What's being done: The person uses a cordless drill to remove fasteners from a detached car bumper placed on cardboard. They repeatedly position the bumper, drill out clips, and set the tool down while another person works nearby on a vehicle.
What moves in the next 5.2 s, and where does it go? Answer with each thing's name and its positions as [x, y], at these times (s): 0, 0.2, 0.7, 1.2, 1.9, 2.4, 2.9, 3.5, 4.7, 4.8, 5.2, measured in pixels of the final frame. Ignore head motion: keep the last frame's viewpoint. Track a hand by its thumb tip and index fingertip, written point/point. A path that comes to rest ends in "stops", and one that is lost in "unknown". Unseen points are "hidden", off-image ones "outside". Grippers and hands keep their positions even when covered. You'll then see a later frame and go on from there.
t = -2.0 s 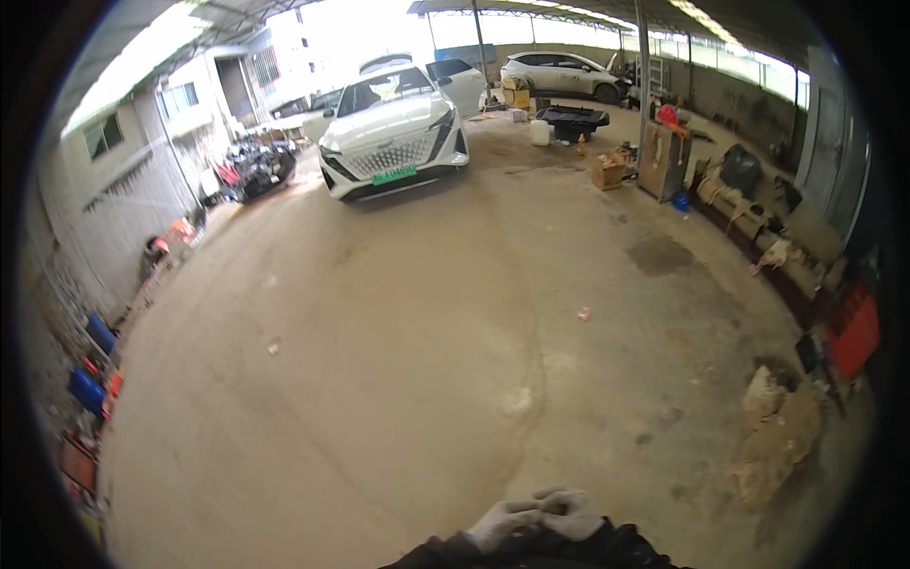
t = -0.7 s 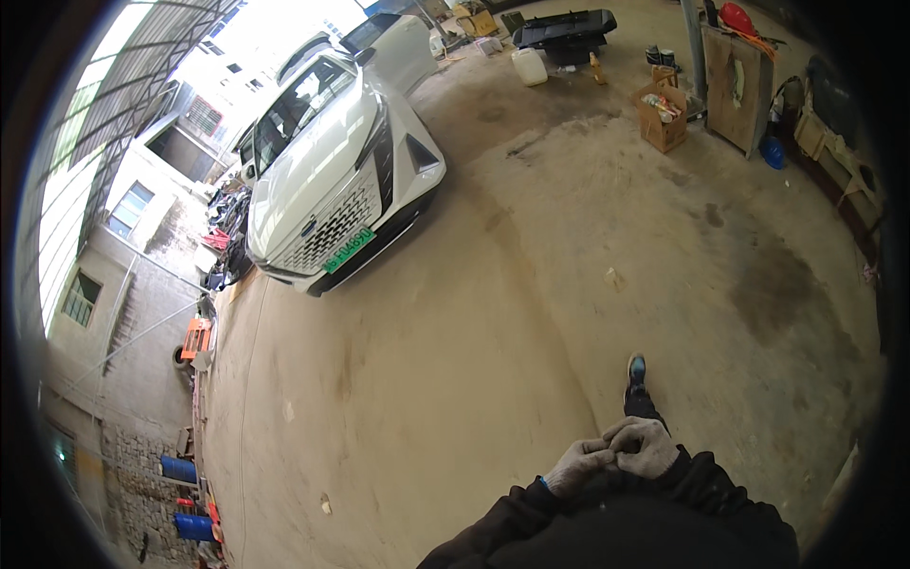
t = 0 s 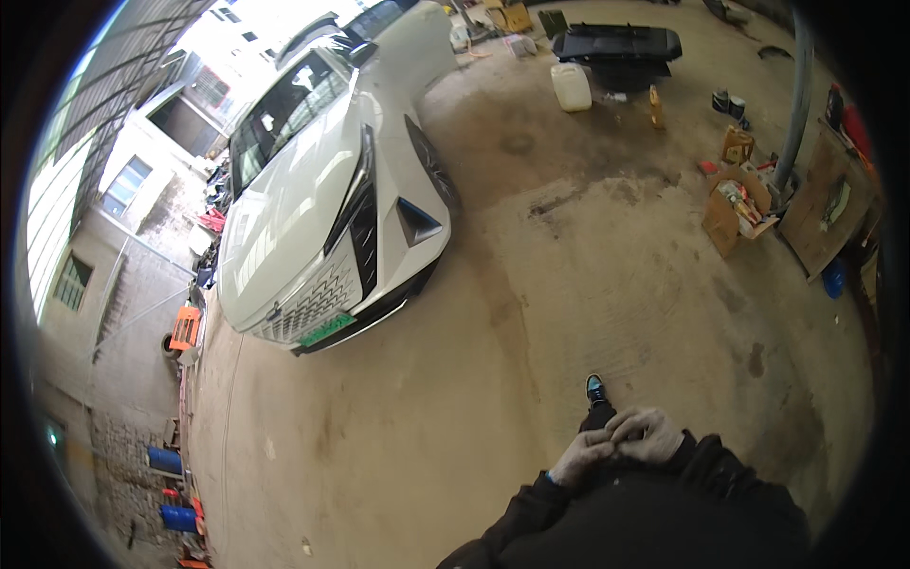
left hand: [608, 450]/[623, 447] [623, 344]/[636, 351] [601, 198]/[609, 208] [606, 115]/[605, 123] [670, 60]/[674, 66] [661, 41]/[664, 43] [669, 22]/[673, 26] [674, 21]/[676, 24] outside outside outside
right hand: [620, 448]/[614, 442] [634, 349]/[628, 341] [658, 164]/[651, 164] [677, 89]/[672, 93] [711, 79]/[708, 81] [704, 44]/[704, 48] [707, 36]/[706, 38] outside [745, 31]/[745, 33] [749, 38]/[747, 39] [738, 46]/[740, 49]

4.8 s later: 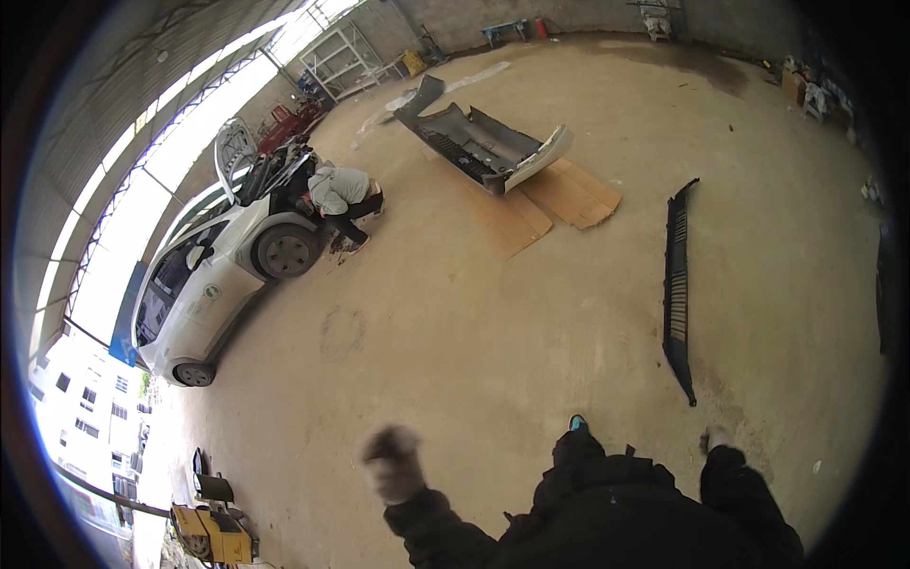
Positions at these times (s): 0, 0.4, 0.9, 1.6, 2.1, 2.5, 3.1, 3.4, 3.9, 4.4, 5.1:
left hand: [386, 465]/[377, 437] [590, 287]/[605, 291] [571, 164]/[578, 164] [562, 101]/[571, 103] [542, 87]/[550, 86] [509, 71]/[516, 72] [480, 70]/[484, 71] [469, 71]/[473, 73] [462, 86]/[465, 88] [486, 109]/[485, 110] [469, 120]/[468, 122]
right hand: [709, 426]/[704, 433] [662, 441]/[666, 448] [698, 225]/[697, 231] [683, 207]/[684, 213] [623, 107]/[624, 108] [596, 101]/[598, 100] [562, 96]/[563, 96] [500, 75]/[503, 78] [491, 89]/[494, 93] [485, 133]/[481, 133] [468, 133]/[468, 132]

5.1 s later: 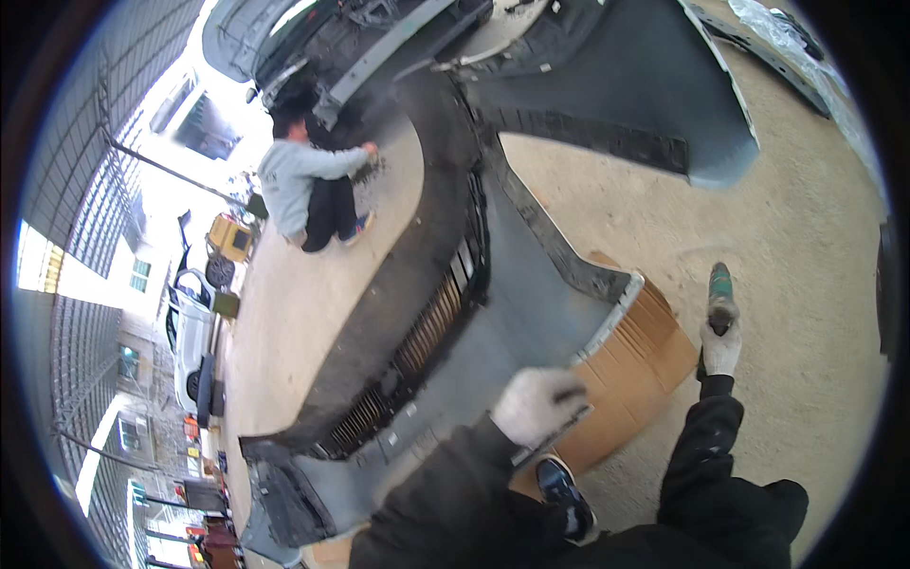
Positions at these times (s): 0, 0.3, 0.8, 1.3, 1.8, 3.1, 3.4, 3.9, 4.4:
green cordless drill: [721, 302] [751, 319] [696, 348] [616, 367] [620, 364] [815, 361] [822, 361] [771, 319] [697, 347]
left hand: [580, 400]/[580, 389] [549, 326]/[551, 320] [521, 289]/[536, 292] [479, 286]/[496, 288] [483, 289]/[501, 291] [653, 371]/[650, 370] [677, 407]/[674, 400] [615, 443]/[611, 432] [543, 291]/[547, 246]
right hand: [701, 317]/[722, 306] [733, 342]/[727, 320] [681, 375]/[653, 340] [594, 397]/[582, 363] [598, 391]/[586, 359] [759, 404]/[748, 347] [767, 402]/[756, 345] [734, 360]/[711, 312] [684, 382]/[667, 341]

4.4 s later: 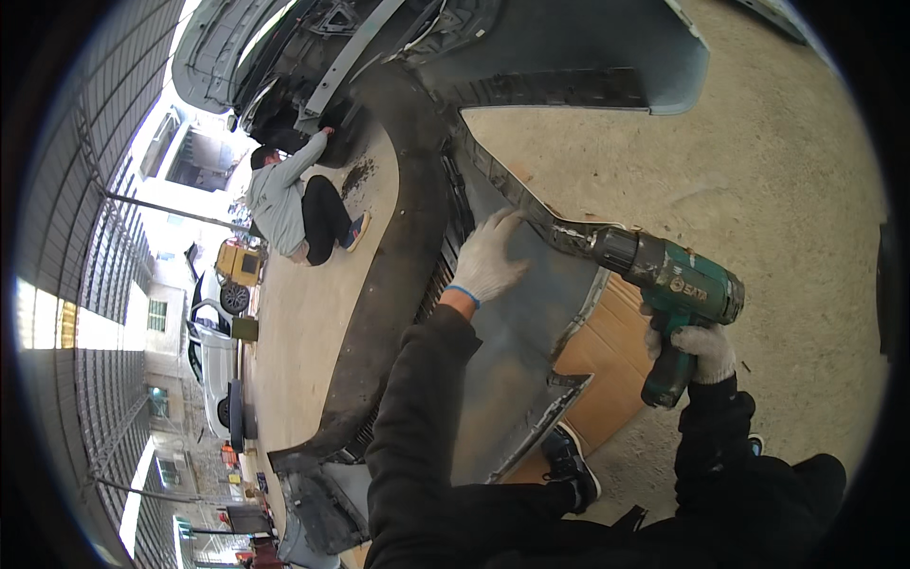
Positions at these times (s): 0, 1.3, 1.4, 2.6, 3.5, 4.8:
green cordless drill: [680, 287] [620, 334] [619, 333] [624, 320] [646, 320] [638, 323]
detached car bumper: [455, 320] [519, 280] [519, 282] [510, 291] [512, 297] [530, 311]
left hand: [529, 260]/[525, 214] [545, 231]/[551, 212] [545, 231]/[551, 212] [548, 230]/[553, 212] [562, 234]/[569, 215] [560, 230]/[571, 226]
right hand: [685, 334]/[662, 292] [597, 363]/[605, 341] [595, 363]/[604, 341] [593, 342]/[598, 328] [633, 333]/[630, 331] [613, 350]/[615, 342]

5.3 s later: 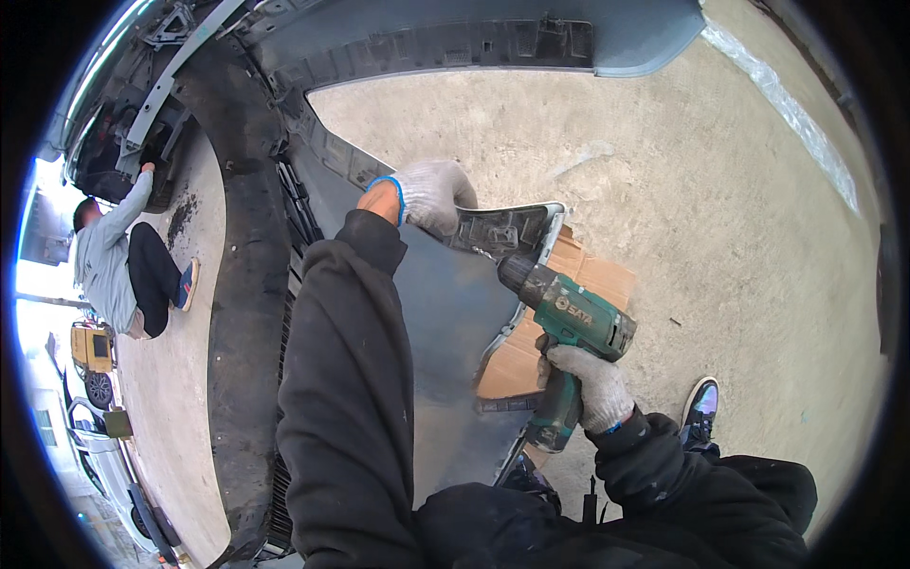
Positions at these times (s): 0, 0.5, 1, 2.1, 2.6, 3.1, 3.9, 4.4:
green cordless drill: [572, 316] [566, 316] [636, 294] hidden hidden hidden [325, 154] [371, 203]
detached car bumper: [419, 327] [318, 473] [318, 473] [318, 473] [318, 473] [318, 473] [318, 473] [399, 415]
left hand: [443, 226]/[461, 210] [467, 229]/[468, 256] [428, 281]/[445, 298] unknown
right hand: [556, 353]/[543, 344] [545, 353]/[537, 345] [626, 351]/[625, 314] unknown

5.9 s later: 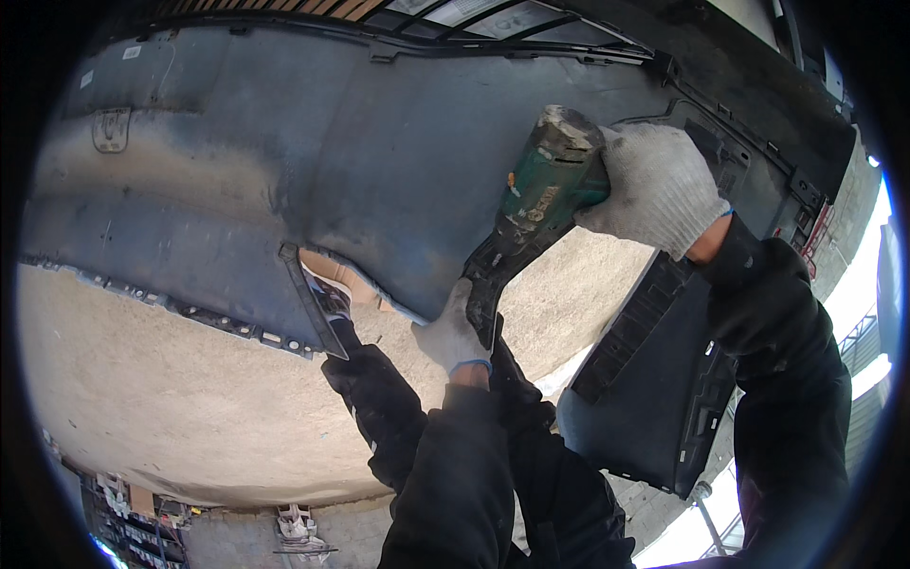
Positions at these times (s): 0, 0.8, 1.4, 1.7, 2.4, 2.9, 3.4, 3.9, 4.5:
green cordless drill: [552, 178] [556, 165] [559, 161] [565, 152] [571, 151] [563, 156] [542, 149] [536, 156] [577, 116]
detached car bumper: [277, 142] [286, 131] [290, 185] [295, 216] [297, 213] [300, 209] [297, 203] [290, 180] [301, 145]
left hand: [466, 283]/[440, 290] [470, 284]/[451, 284] [473, 286]/[441, 293] [484, 277]/[449, 301] [487, 279]/[433, 294] [489, 281]/[433, 296] [493, 283]/[438, 295] [491, 284]/[434, 290] [520, 302]/[464, 283]
right hand: [593, 203]/[607, 163] [598, 190]/[616, 159] [596, 188]/[618, 153] [599, 182]/[612, 151] [602, 186]/[623, 150] [599, 182]/[617, 143] [586, 170]/[595, 124] [587, 183]/[598, 136] [576, 185]/[580, 164]

